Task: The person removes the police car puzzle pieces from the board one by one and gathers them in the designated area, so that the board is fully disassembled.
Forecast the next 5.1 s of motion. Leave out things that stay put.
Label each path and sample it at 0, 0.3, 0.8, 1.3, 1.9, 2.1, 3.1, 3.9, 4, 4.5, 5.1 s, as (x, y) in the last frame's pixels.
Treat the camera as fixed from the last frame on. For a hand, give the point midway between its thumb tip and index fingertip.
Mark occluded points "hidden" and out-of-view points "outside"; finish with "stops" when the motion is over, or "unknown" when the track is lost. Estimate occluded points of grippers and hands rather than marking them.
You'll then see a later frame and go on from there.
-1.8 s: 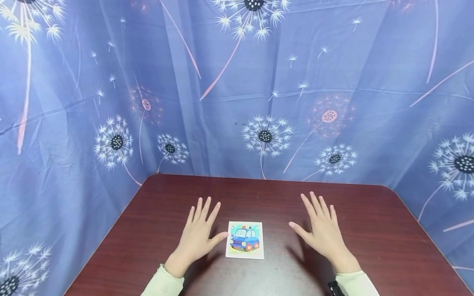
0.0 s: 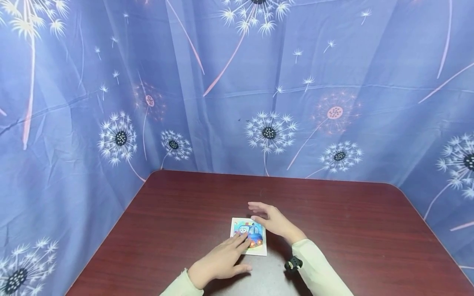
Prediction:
turquoise corner puzzle piece: (238, 225) (238, 225) (238, 225) (238, 225) (240, 225) (240, 225) (241, 224) (239, 224) (239, 223) (249, 216) (270, 211)
right hand: (252, 211) (248, 215) (246, 220) (243, 224) (243, 226) (244, 226) (244, 224) (243, 221) (243, 220) (252, 211) (274, 206)

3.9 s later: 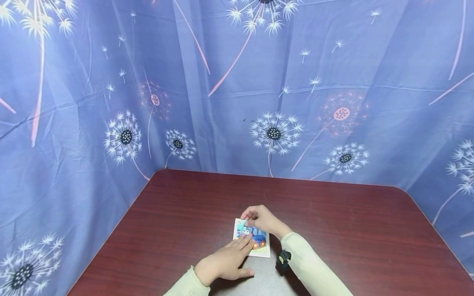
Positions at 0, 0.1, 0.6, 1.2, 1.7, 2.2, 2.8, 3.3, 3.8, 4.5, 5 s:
turquoise corner puzzle piece: (243, 224) (243, 224) (253, 217) (274, 212) (283, 218) stops
right hand: (247, 222) (247, 221) (256, 212) (278, 208) (286, 214) (285, 218) (286, 218) (286, 215) (272, 213) (253, 224) (251, 228)

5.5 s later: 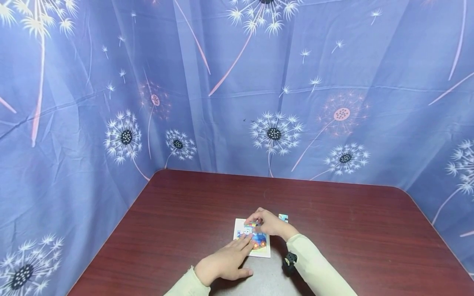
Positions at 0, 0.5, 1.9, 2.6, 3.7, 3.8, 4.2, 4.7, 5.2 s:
puzzle piece with red siren: (251, 225) (251, 225) (253, 222) (270, 216) (301, 220) stops
right hand: (252, 228) (253, 225) (257, 221) (273, 213) (305, 218) stops

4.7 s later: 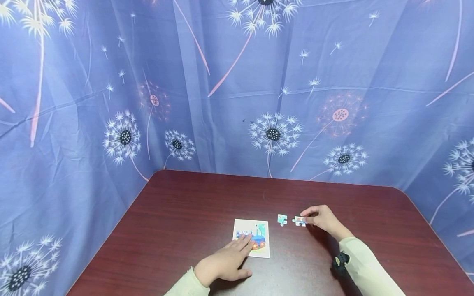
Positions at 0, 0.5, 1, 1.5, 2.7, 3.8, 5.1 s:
corner puzzle piece with green palm leaves: (261, 229) (261, 229) (261, 229) (261, 229) (262, 229) (261, 226) (297, 211)
right hand: (304, 219) (304, 217) (287, 209) (265, 218) (261, 232) (263, 223) (299, 208)

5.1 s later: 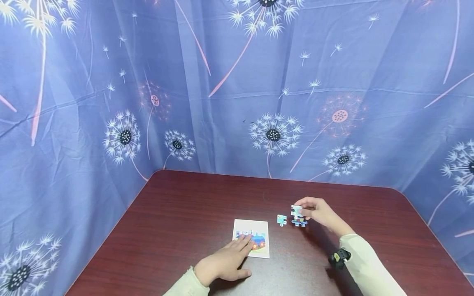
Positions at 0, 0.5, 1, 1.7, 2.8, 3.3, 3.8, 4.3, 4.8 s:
corner puzzle piece with green palm leaves: (297, 211) (316, 217) (318, 220) stops
right hand: (299, 208) (318, 214) (321, 219) (321, 220) (306, 209) (282, 207) (257, 219) (246, 229) (245, 234)

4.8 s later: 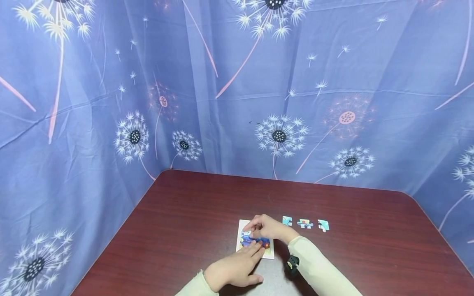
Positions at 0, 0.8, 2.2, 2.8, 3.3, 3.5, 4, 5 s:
puzzle piece with blue car hood: (246, 237) (246, 236) (261, 220) (282, 225) (290, 234) stops
right hand: (250, 234) (250, 234) (264, 218) (287, 222) (294, 231) (294, 233) (293, 234) (285, 227)

